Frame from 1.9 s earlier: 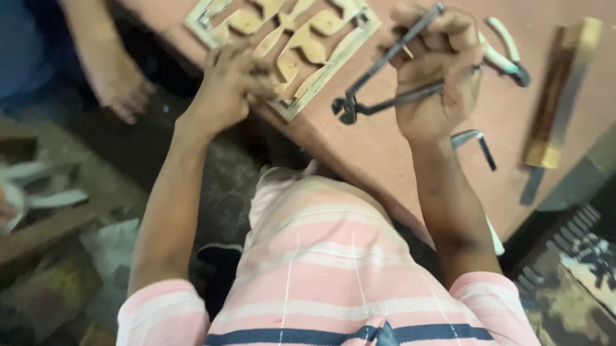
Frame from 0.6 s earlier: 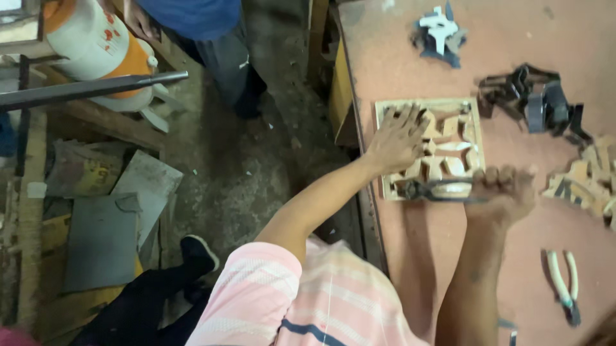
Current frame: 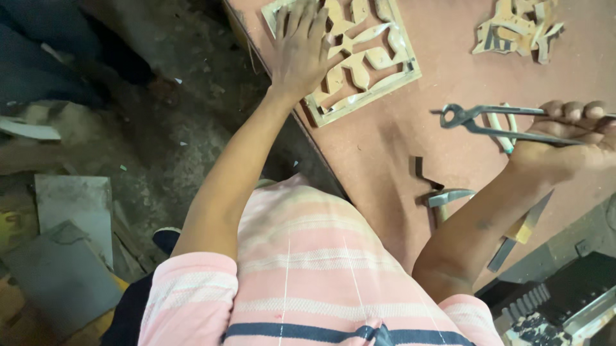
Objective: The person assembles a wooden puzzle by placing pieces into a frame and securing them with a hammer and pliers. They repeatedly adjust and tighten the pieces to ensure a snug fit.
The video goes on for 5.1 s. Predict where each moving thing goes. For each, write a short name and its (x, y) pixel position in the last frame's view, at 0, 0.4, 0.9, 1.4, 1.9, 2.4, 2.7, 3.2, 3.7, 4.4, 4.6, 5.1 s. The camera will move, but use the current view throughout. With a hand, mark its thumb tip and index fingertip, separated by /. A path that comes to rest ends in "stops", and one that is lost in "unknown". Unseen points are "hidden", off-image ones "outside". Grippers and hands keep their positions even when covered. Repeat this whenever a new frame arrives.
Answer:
square wooden frame with floral pattern: (343, 46) (358, 55) (354, 60) (368, 59) (361, 57) (345, 53) (336, 56) (343, 59) (350, 91) (363, 106) stops
dark metal pincers: (501, 122) (470, 134) (426, 145) (485, 112) (480, 131) (471, 161) (470, 163) (467, 167) (483, 142) (454, 169) (453, 164) (434, 129)
small square metal piece: (435, 111) (414, 131) (414, 131) (414, 131) (414, 131) (414, 131) (414, 131) (414, 131) (414, 131) hidden hidden hidden
left hand: (330, 39)/(322, 9) (340, 138)/(330, 113) (338, 138)/(334, 118) (310, 119)/(309, 101) (342, 59)/(344, 46) outside outside outside (391, 29)/(401, 29) (409, 141)/(416, 99) (411, 138)/(417, 94) (409, 138)/(425, 95)
right hand: outside/(597, 129) (582, 151)/(553, 138) (477, 126)/(479, 112) (475, 108)/(485, 116) (467, 129)/(481, 125) (448, 136)/(464, 132) (445, 135)/(465, 133) (444, 137)/(462, 136) (479, 135)/(487, 128) (474, 171)/(457, 153) (436, 166)/(471, 152) (420, 150)/(453, 121)

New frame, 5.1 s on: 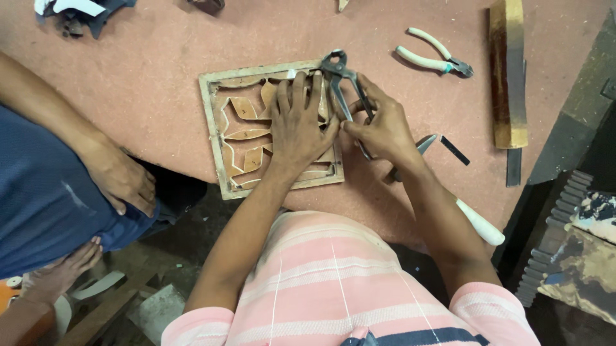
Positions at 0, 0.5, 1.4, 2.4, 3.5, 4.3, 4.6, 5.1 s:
square wooden frame with floral pattern: (271, 130) (270, 129) (274, 125) (271, 117) (272, 120) (266, 107) (264, 122) (250, 112)
dark metal pincers: (348, 96) (344, 97) (311, 127) (394, 152) (109, 40) (336, 45) (363, 138) (363, 138)
hammer with white-wrapped wooden handle: (452, 195) (452, 195) (452, 195) (452, 195) (452, 195) (452, 195) (429, 197) (468, 188)
left hand: (334, 119)/(316, 74) (334, 118)/(314, 74) (307, 110)/(309, 76) (240, 103)/(212, 76) (245, 114)/(217, 79) (271, 87)/(240, 50) (327, 170)/(313, 132) (329, 163)/(313, 137)
right hand: (348, 125)/(362, 74) (348, 126)/(359, 70) (336, 139)/(344, 91) (453, 72)/(460, 65) (199, 6)/(217, 26) (378, 24)/(399, 10) (420, 135)/(443, 124) (477, 171)/(468, 176)

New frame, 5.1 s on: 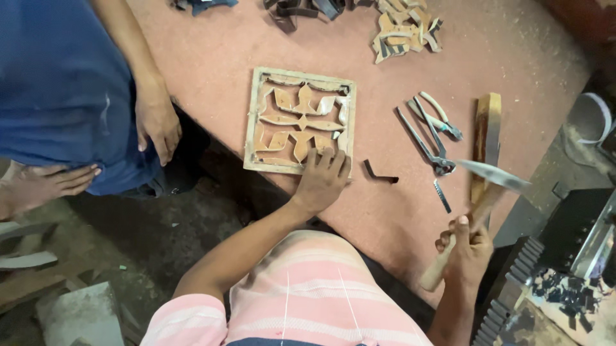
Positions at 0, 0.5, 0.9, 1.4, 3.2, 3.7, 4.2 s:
square wooden frame with floral pattern: (301, 122) (289, 132) (285, 131) (271, 118) hidden (347, 62) (310, 79)
hammer with white-wrapped wooden handle: (469, 221) (466, 208) (444, 199) (433, 197) (336, 125) (334, 142) (439, 257)
left hand: (349, 185)/(344, 158) (315, 200)/(315, 165) (253, 170)/(250, 160) (281, 166)/(252, 164) unknown
right hand: (468, 218)/(459, 223) (453, 200)/(452, 203) (431, 198)/(429, 201) (417, 198)/(416, 201) (335, 143)/(341, 112) (334, 147)/(342, 115) (425, 254)/(441, 239)

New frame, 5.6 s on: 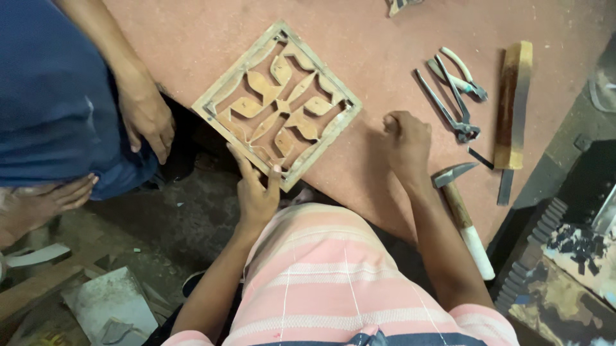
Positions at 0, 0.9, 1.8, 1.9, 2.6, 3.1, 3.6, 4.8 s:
square wooden frame with floral pattern: (279, 106) (329, 99) (318, 69) (312, 63) (312, 66) (308, 74) (306, 70) (304, 71)
hammer with white-wrapped wooden handle: (463, 221) (463, 221) (460, 223) (452, 218) (445, 216) stops
bent dark metal strip: (407, 155) (407, 155) (407, 155) (407, 155) (407, 155) (377, 162) (405, 143) (409, 129)
left hand: (277, 167)/(229, 143) (332, 165)/(338, 147) (331, 134)/(340, 117) (324, 131)/(334, 112) (333, 131)/(353, 113) (332, 136)/(348, 109) (346, 140)/(356, 116) (339, 135)/(349, 119)
right hand: (386, 118)/(387, 117) (358, 68)/(350, 53) (416, 192)/(424, 181) (417, 192)/(424, 184) (445, 71)/(406, 60) (377, 167)/(385, 159) (403, 146)/(413, 142) (364, 120)/(367, 114)

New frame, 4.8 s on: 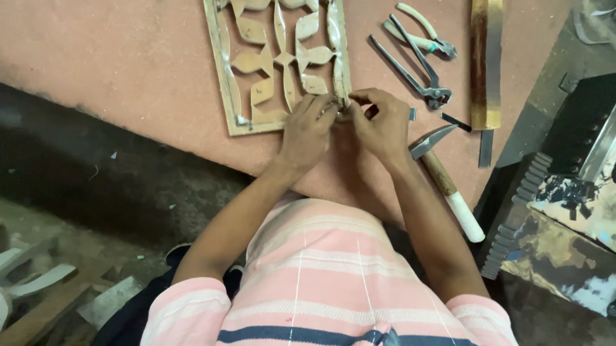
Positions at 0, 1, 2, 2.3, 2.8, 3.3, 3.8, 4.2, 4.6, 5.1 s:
square wooden frame with floral pattern: (281, 59) (259, 59) (279, 53) (294, 53) (293, 63) (303, 56) (298, 48) (278, 60) (278, 60) (279, 68)
dark metal pincers: (414, 67) (414, 67) (414, 67) (414, 67) (414, 67) (414, 67) (469, 49) (502, 29) stops
white-handled cutting pliers: (422, 33) (422, 33) (422, 33) (422, 33) (414, 49) (449, 25) (475, 16) outside (480, 137) (400, 112)
bent dark metal strip: (411, 114) (411, 114) (411, 114) (411, 114) (411, 114) (411, 114) (411, 114) (389, 105) outside hidden
left hand: (328, 122)/(336, 104) (327, 118)/(329, 97) (327, 123)/(335, 102) (338, 114)/(340, 103) (335, 116)/(336, 109) (336, 117)/(336, 100) (338, 117)/(339, 94) (366, 120)/(378, 106) (259, 12)/(266, 10) (329, 99)/(324, 61)
right hand: (352, 102)/(354, 95) (350, 95)/(353, 93) (375, 103)/(371, 94) (368, 118)/(368, 109) (421, 75)/(416, 52) (427, 43)/(448, 24) (450, 52)/(466, 46) (523, 7)/(534, 7) (504, 122)/(471, 112) (430, 98)/(423, 92)

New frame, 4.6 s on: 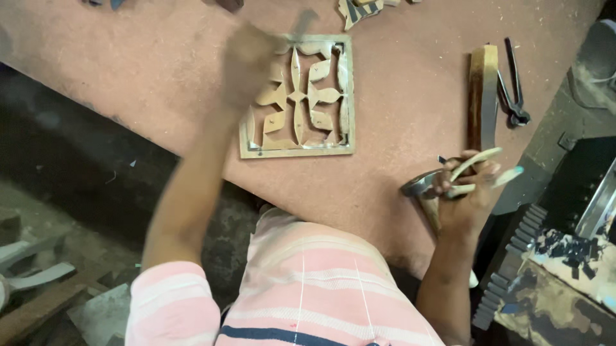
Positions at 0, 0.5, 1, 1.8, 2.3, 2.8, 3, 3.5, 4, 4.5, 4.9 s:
white-handled cutting pliers: (476, 175) (405, 148) (382, 137) (388, 146) (390, 121) (375, 123) (371, 129) (406, 120) (385, 127) (394, 164) (395, 141)
left hand: (280, 48)/(287, 46) (335, 130)/(334, 96) (341, 149)/(347, 126) (346, 150)/(343, 133) (343, 149)/(342, 134) (336, 148)/(337, 132) (337, 147)/(337, 133) (340, 149)/(341, 129) (341, 146)/(340, 139) (339, 140)/(338, 138) (338, 114)/(337, 113)
right hand: (498, 163)/(468, 152) (433, 135)/(426, 130) (403, 141)/(390, 123) (421, 133)/(436, 129) (406, 113)/(409, 100) (378, 123)/(384, 99) (371, 131)/(387, 105) (426, 108)/(434, 92) (392, 131)/(410, 98) (398, 159)/(411, 140) (419, 118)/(418, 117)

